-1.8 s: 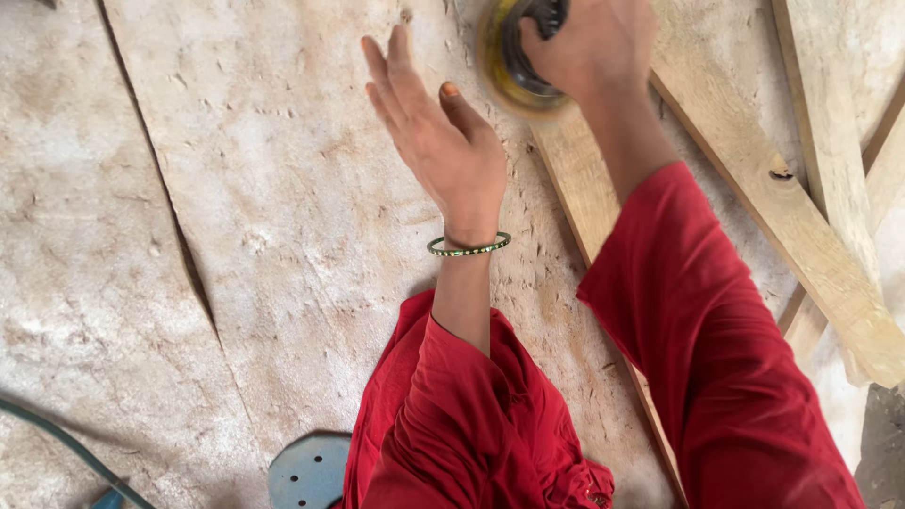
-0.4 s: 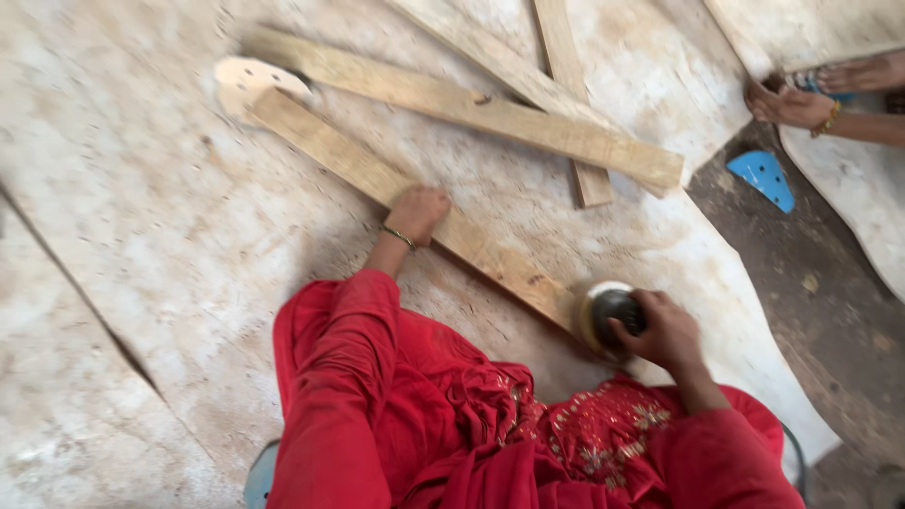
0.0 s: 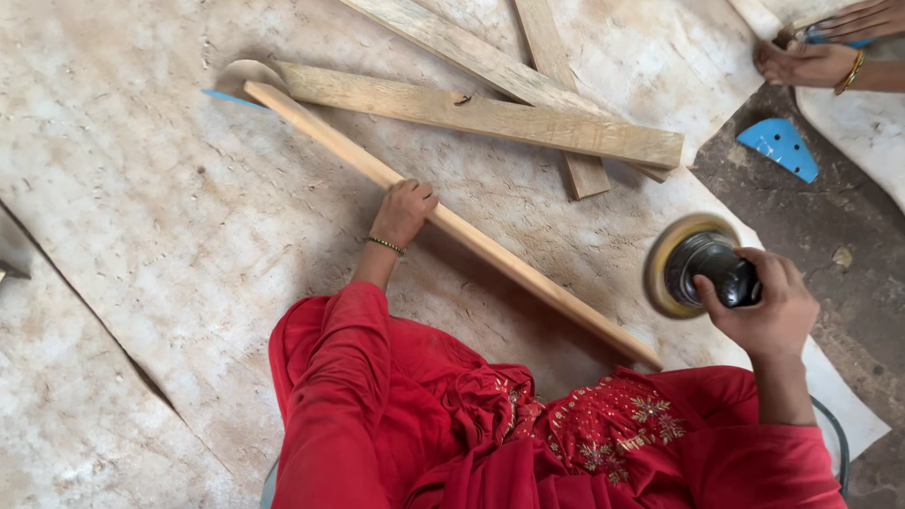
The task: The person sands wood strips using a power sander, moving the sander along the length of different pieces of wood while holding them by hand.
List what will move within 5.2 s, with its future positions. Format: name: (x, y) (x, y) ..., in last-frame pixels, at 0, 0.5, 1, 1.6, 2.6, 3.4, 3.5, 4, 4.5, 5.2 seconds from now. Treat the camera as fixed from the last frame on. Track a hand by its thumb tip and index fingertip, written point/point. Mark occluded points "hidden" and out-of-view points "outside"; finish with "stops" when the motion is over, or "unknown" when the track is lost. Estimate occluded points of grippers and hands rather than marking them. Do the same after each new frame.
black and yellow power sander: (704, 269) (714, 287) (681, 282) (619, 251) (471, 242) (527, 241) (541, 243) (583, 252) (715, 250) (680, 246)
long smooth wood strip: (450, 222) (478, 234) (472, 259) (459, 249) (467, 244) (488, 246) stops
left hand: (430, 205)/(431, 204) (457, 252)/(445, 244) (407, 258)/(407, 256) (377, 267)/(358, 259) (366, 254)/(361, 249) (376, 256)/(364, 254) (374, 256)/(364, 253) (377, 261)/(371, 241) (377, 263)/(364, 250) (376, 260)/(362, 249)
right hand: (700, 276)/(740, 261) (716, 298)/(756, 286) (685, 286)/(720, 270) (620, 256)/(639, 229) (458, 252)/(472, 224) (513, 256)/(528, 225) (527, 256)/(543, 227) (577, 260)/(598, 233) (719, 245)/(751, 231) (682, 241)/(709, 225)

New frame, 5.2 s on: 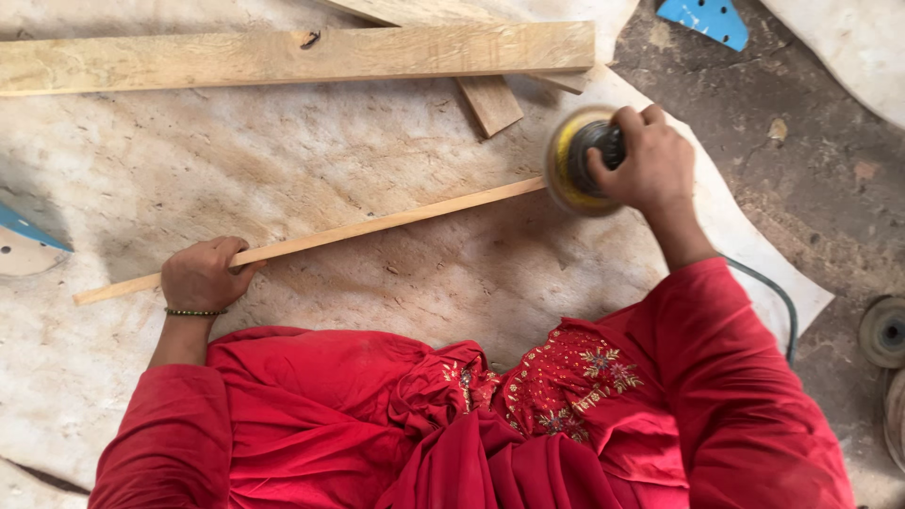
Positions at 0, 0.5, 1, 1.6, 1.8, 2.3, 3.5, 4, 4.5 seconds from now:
black and yellow power sander: (594, 160) (528, 183) (404, 216) (396, 210) (446, 201) (560, 169) (315, 232) (325, 222) (202, 262)
long smooth wood strip: (375, 225) (373, 223) (373, 222) (374, 223) (374, 223) (391, 217) (374, 215) (338, 217) (309, 220)
left hand: (263, 260)/(240, 254) (257, 261)/(235, 259) (248, 255)/(233, 252) (248, 257)/(233, 259) (250, 258)/(232, 259) (247, 260)/(230, 265) (256, 256)/(236, 246) (158, 274)/(133, 271) (158, 276)/(125, 269)
right hand: (594, 154)/(620, 128) (524, 184)/(542, 154) (388, 235)/(391, 192) (384, 229)/(391, 185) (438, 215)/(449, 170) (557, 178)/(579, 133) (307, 235)/(301, 194) (321, 227)/(314, 188) (195, 266)/(178, 229)

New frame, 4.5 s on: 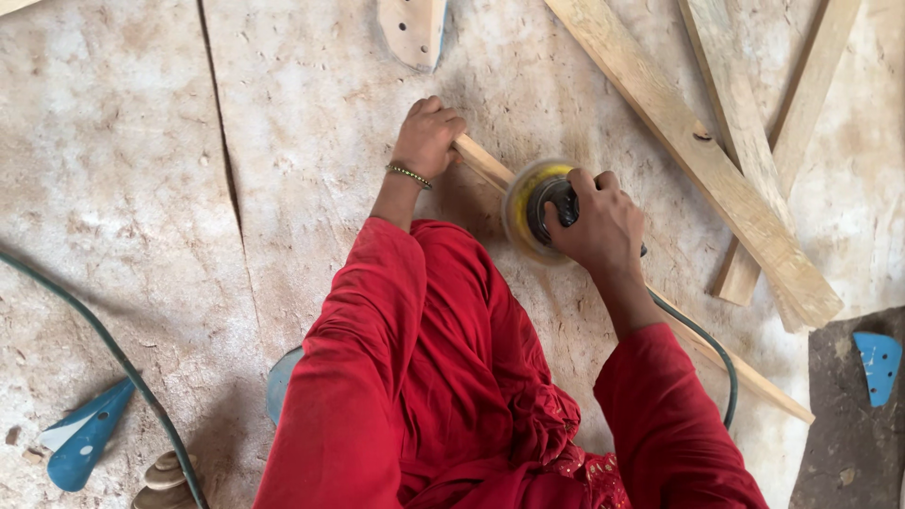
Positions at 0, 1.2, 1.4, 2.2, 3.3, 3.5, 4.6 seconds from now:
black and yellow power sander: (553, 209) (685, 306) (649, 271) (542, 189) (488, 133) (492, 129) (477, 118)
long smooth wood strip: (597, 249) (616, 261) (618, 259) (607, 250) (588, 232) (593, 233) (583, 227)
left hand: (456, 158)/(457, 137) (464, 151)/(465, 129) (464, 151)/(466, 127) (458, 139)/(461, 110) (388, 71)/(431, 58) (416, 93)/(438, 69) (437, 107)/(440, 82)
right hand: (549, 207)/(571, 180) (685, 308)/(720, 288) (647, 276)/(677, 252) (538, 188)/(563, 157) (483, 123)/(506, 95) (489, 117)/(512, 88) (474, 100)/(497, 73)

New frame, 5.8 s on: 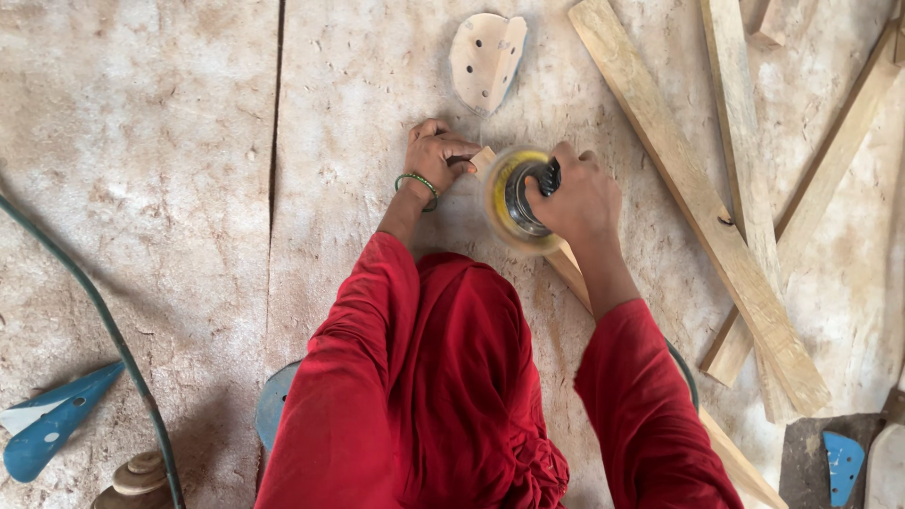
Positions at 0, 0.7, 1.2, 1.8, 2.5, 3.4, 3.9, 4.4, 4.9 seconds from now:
black and yellow power sander: (530, 198) (598, 280) (554, 244) (508, 175) (587, 279) (560, 251) (675, 391) (550, 232) (563, 248)
long smooth wood strip: (608, 308) (624, 315) (591, 304) (570, 274) (616, 329) (612, 328) (612, 337) stops
left hand: (474, 170)/(480, 149) (473, 172)/(478, 149) (467, 176)/(468, 149) (452, 152)/(457, 134) (463, 174)/(464, 147) (467, 176)/(467, 150) (467, 185)/(466, 156) stops
right hand: (530, 182)/(555, 162) (597, 277)/(621, 259) (553, 234)/(580, 215) (501, 166)/(528, 140) (587, 276)/(611, 255) (557, 243)/(582, 218) (676, 394)/(702, 379) (542, 229)/(568, 202) (559, 245)/(586, 223)

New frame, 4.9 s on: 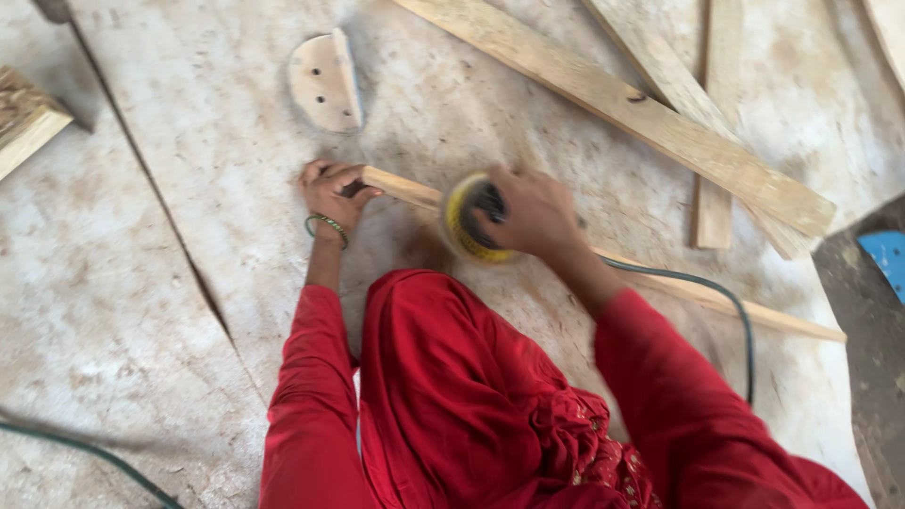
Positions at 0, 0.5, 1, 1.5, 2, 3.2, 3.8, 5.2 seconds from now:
black and yellow power sander: (482, 216) (738, 303) (572, 242) (437, 210) (401, 180) (443, 189) (563, 252) (787, 346)
long smooth wood strip: (591, 257) (596, 259) (578, 263) (591, 274) (564, 258) (587, 263) (592, 270) (593, 284)
left hand: (382, 196)/(362, 172) (381, 194)/(360, 166) (376, 195)/(354, 174) (359, 193)/(351, 178) (357, 193)/(356, 186) (369, 192)/(358, 168) (366, 191)/(347, 166) (470, 256)/(469, 240)
right hand: (476, 216)/(491, 180) (737, 309)/(769, 280) (571, 241)/(584, 219) (426, 214)/(425, 165) (384, 168)/(401, 138) (426, 174)/(444, 149) (549, 253)/(572, 226) (791, 342)/(820, 332)

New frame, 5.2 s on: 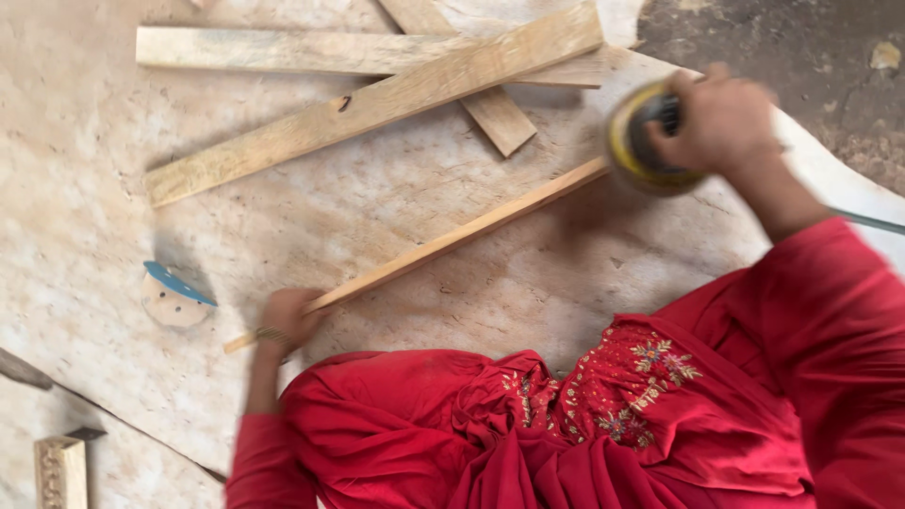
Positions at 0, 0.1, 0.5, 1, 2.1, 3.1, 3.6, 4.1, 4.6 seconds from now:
black and yellow power sander: (658, 136) (623, 153) (562, 188) (683, 129) (665, 137) (572, 180) (645, 137) (648, 127) (559, 178)
left hand: (332, 310)/(328, 296) (392, 287)/(382, 268) (480, 248)/(462, 239) (476, 247)/(456, 241) (475, 247)/(454, 242) (475, 243)/(455, 235) (476, 248)/(454, 238) (472, 244)/(451, 235) (471, 241)/(456, 230)
right hand: (652, 130)/(680, 90) (613, 149)/(637, 115) (541, 194)/(553, 159) (671, 124)/(700, 89) (648, 128)/(670, 99) (548, 179)/(550, 136) (628, 122)/(631, 90) (633, 112)/(644, 77) (544, 164)/(539, 128)

